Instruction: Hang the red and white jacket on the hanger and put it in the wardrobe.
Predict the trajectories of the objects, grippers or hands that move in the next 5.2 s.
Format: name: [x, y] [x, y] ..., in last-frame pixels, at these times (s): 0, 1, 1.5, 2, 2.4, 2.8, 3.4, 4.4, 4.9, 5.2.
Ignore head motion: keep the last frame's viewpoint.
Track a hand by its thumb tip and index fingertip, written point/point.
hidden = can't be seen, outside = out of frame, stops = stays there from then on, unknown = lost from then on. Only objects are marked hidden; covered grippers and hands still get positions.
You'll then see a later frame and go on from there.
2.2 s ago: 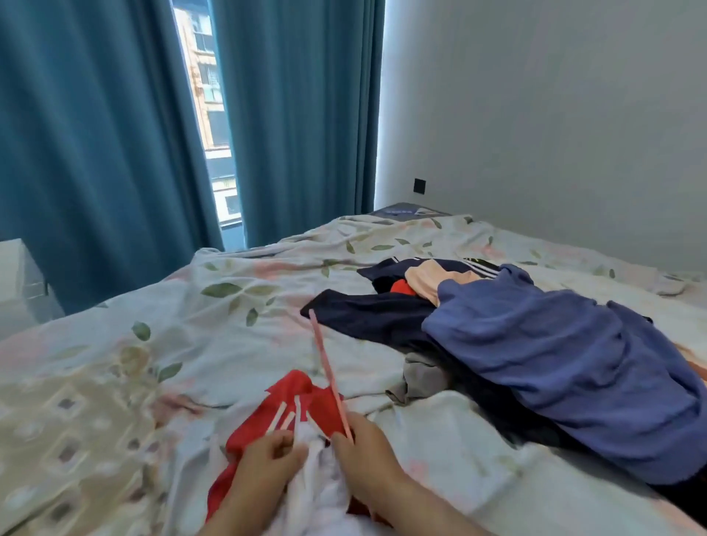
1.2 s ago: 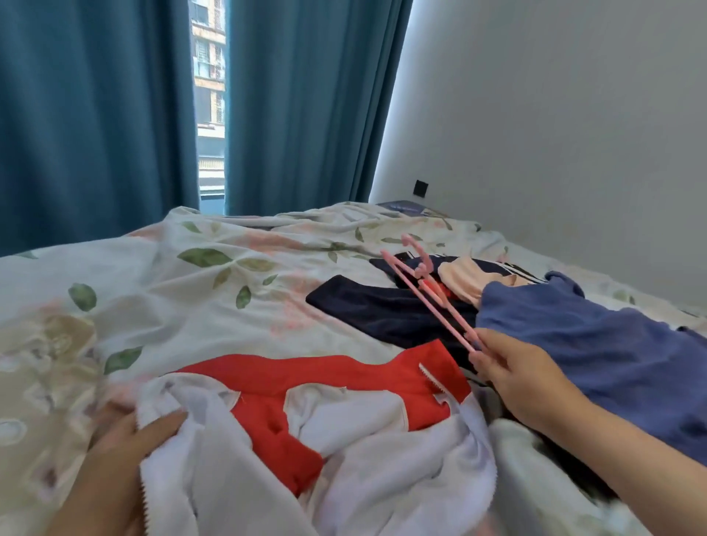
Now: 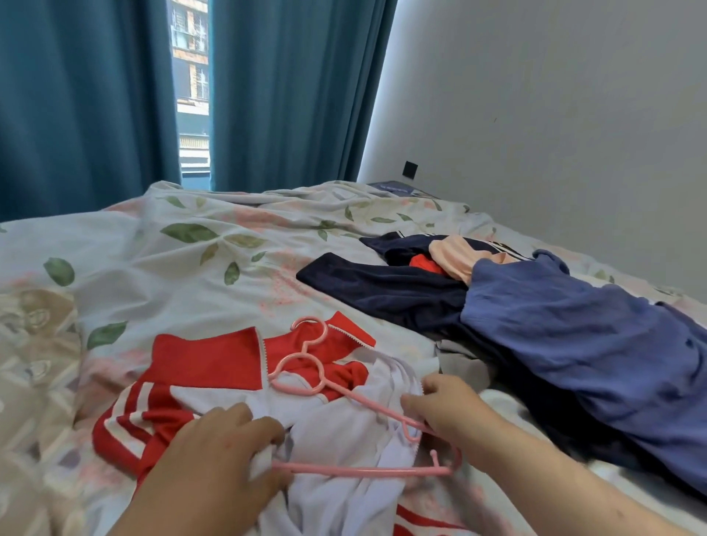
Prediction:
red and white jacket: [304, 442] [312, 461] [297, 448] [333, 446] [338, 455] [339, 441] [276, 464] [283, 462] [272, 478] [279, 501]
pink plastic hanger: [307, 392] [271, 378] [256, 390] [241, 403] hidden hidden hidden hidden hidden hidden
left hand: [305, 465]/[292, 422] [303, 457]/[263, 464] [180, 393]/[130, 398] [322, 534]/[291, 511] [300, 477]/[282, 480] [301, 499]/[309, 471] [171, 390]/[173, 366] [161, 489]/[157, 463] [224, 501]/[232, 467] outside/[276, 527]
right hand: [403, 406]/[413, 413] [414, 251]/[402, 256] [397, 422]/[414, 445] [375, 423]/[345, 441] [432, 388]/[412, 401] [440, 393]/[433, 372] [303, 515]/[301, 468] [294, 437]/[294, 451] [288, 440]/[297, 406] [248, 408]/[253, 457]

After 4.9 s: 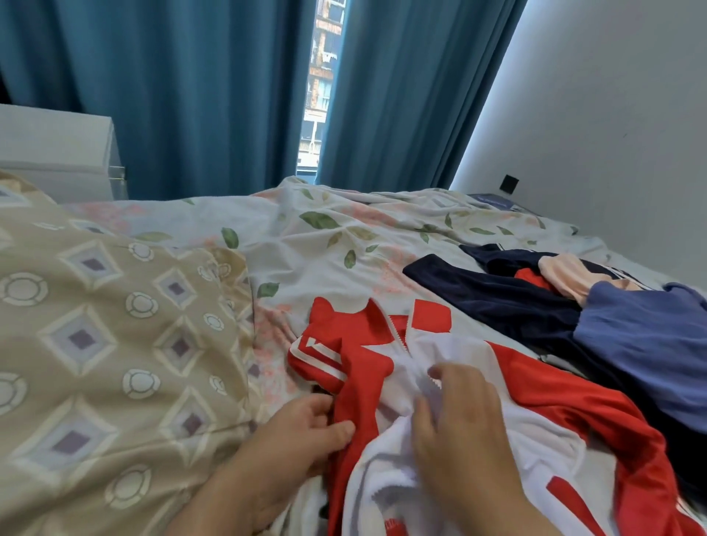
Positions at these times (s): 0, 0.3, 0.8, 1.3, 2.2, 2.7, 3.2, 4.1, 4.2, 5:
red and white jacket: [398, 425] [412, 441] [448, 420] [451, 424] [449, 428] [417, 433] [419, 457] outside [460, 535] outside
left hand: [362, 432]/[362, 410] [369, 494]/[406, 461] [419, 485]/[382, 423] [332, 405]/[315, 392] outside/[428, 443] unknown
right hand: [414, 399]/[421, 374] [388, 363]/[387, 404] [461, 336]/[418, 343] [463, 329]/[447, 368] [440, 472]/[429, 422] [419, 483]/[434, 417] [419, 487]/[426, 425] outside outside outside

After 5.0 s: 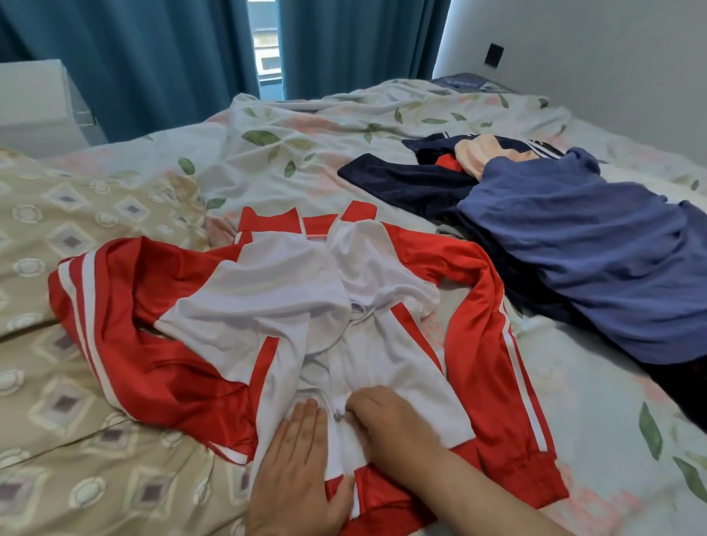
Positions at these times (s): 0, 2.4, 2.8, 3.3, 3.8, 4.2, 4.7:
red and white jacket: [326, 337] [326, 286] [316, 280] [332, 290] [344, 313] [342, 306] [366, 302]
left hand: [345, 481]/[318, 423] [340, 312]/[320, 316] [328, 327]/[314, 325] unknown
right hand: [356, 416]/[354, 416] [350, 304]/[351, 308] [335, 284]/[342, 285] [341, 224]/[343, 230] [353, 237]/[363, 227] [368, 237]/[368, 245] [368, 211]/[361, 225]

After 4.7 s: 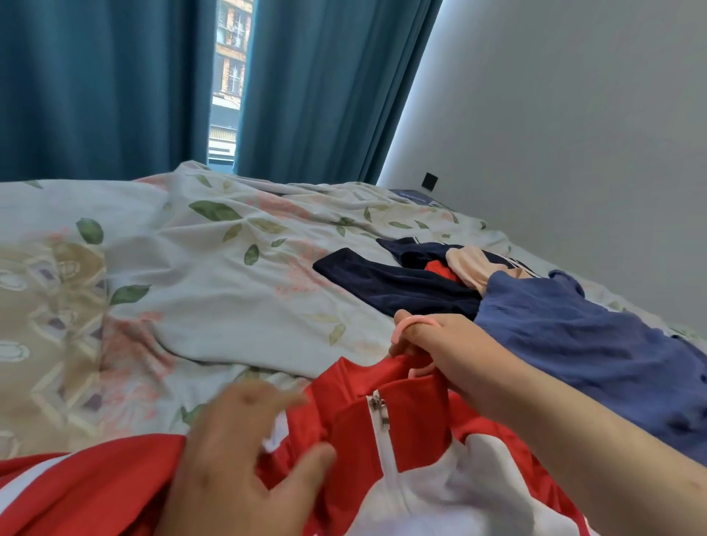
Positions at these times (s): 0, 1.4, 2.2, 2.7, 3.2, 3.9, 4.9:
red and white jacket: [403, 497] outside outside outside hidden hidden hidden
pink plastic hanger: [418, 370] [408, 416] [401, 418] outside hidden hidden hidden
left hand: [331, 443]/[319, 389] [323, 457]/[282, 466] [329, 470]/[309, 497] outside unknown
right hand: [393, 328]/[386, 352] [462, 505]/outside [476, 493]/[476, 519] outside unknown

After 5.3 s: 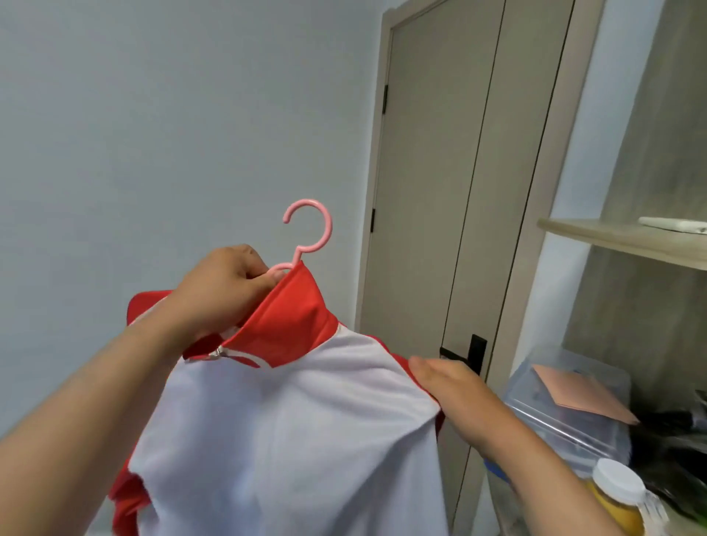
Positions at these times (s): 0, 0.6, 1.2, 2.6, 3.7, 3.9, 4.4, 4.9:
red and white jacket: [282, 448] [287, 418] [305, 395] [373, 492] hidden hidden hidden hidden
pink plastic hanger: [287, 267] [262, 234] [314, 251] [370, 373] hidden hidden hidden hidden
left hand: [285, 272]/[260, 299] [253, 233]/[229, 269] [309, 249]/[286, 272] [318, 387]/[313, 391] unknown
right hand: [398, 359]/[402, 394] [414, 305]/[414, 337] [357, 320]/[360, 320] [408, 407]/[434, 423] unknown

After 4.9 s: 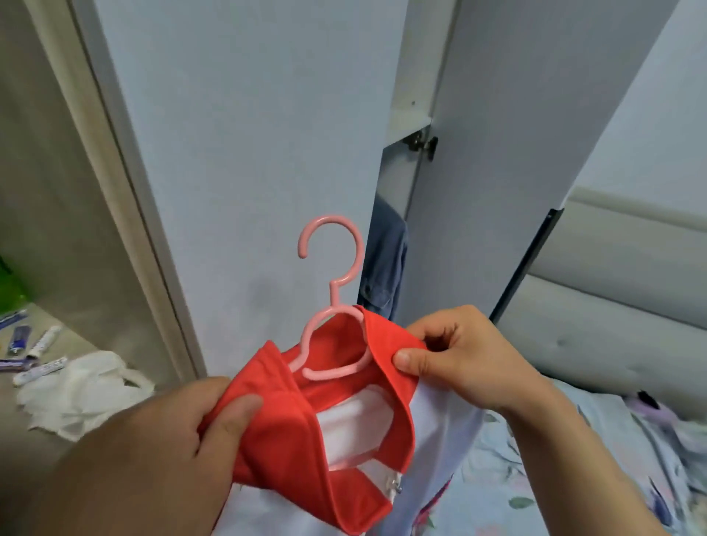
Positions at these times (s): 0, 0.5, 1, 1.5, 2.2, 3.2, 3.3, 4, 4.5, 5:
red and white jacket: hidden [447, 368] [459, 321] [461, 297] [433, 248] [388, 256] [389, 260] [377, 237] [363, 226] [358, 221]
pink plastic hanger: hidden [446, 258] [466, 227] [469, 215] [422, 205] [380, 216] [383, 219] [373, 187] [358, 179] [354, 177]

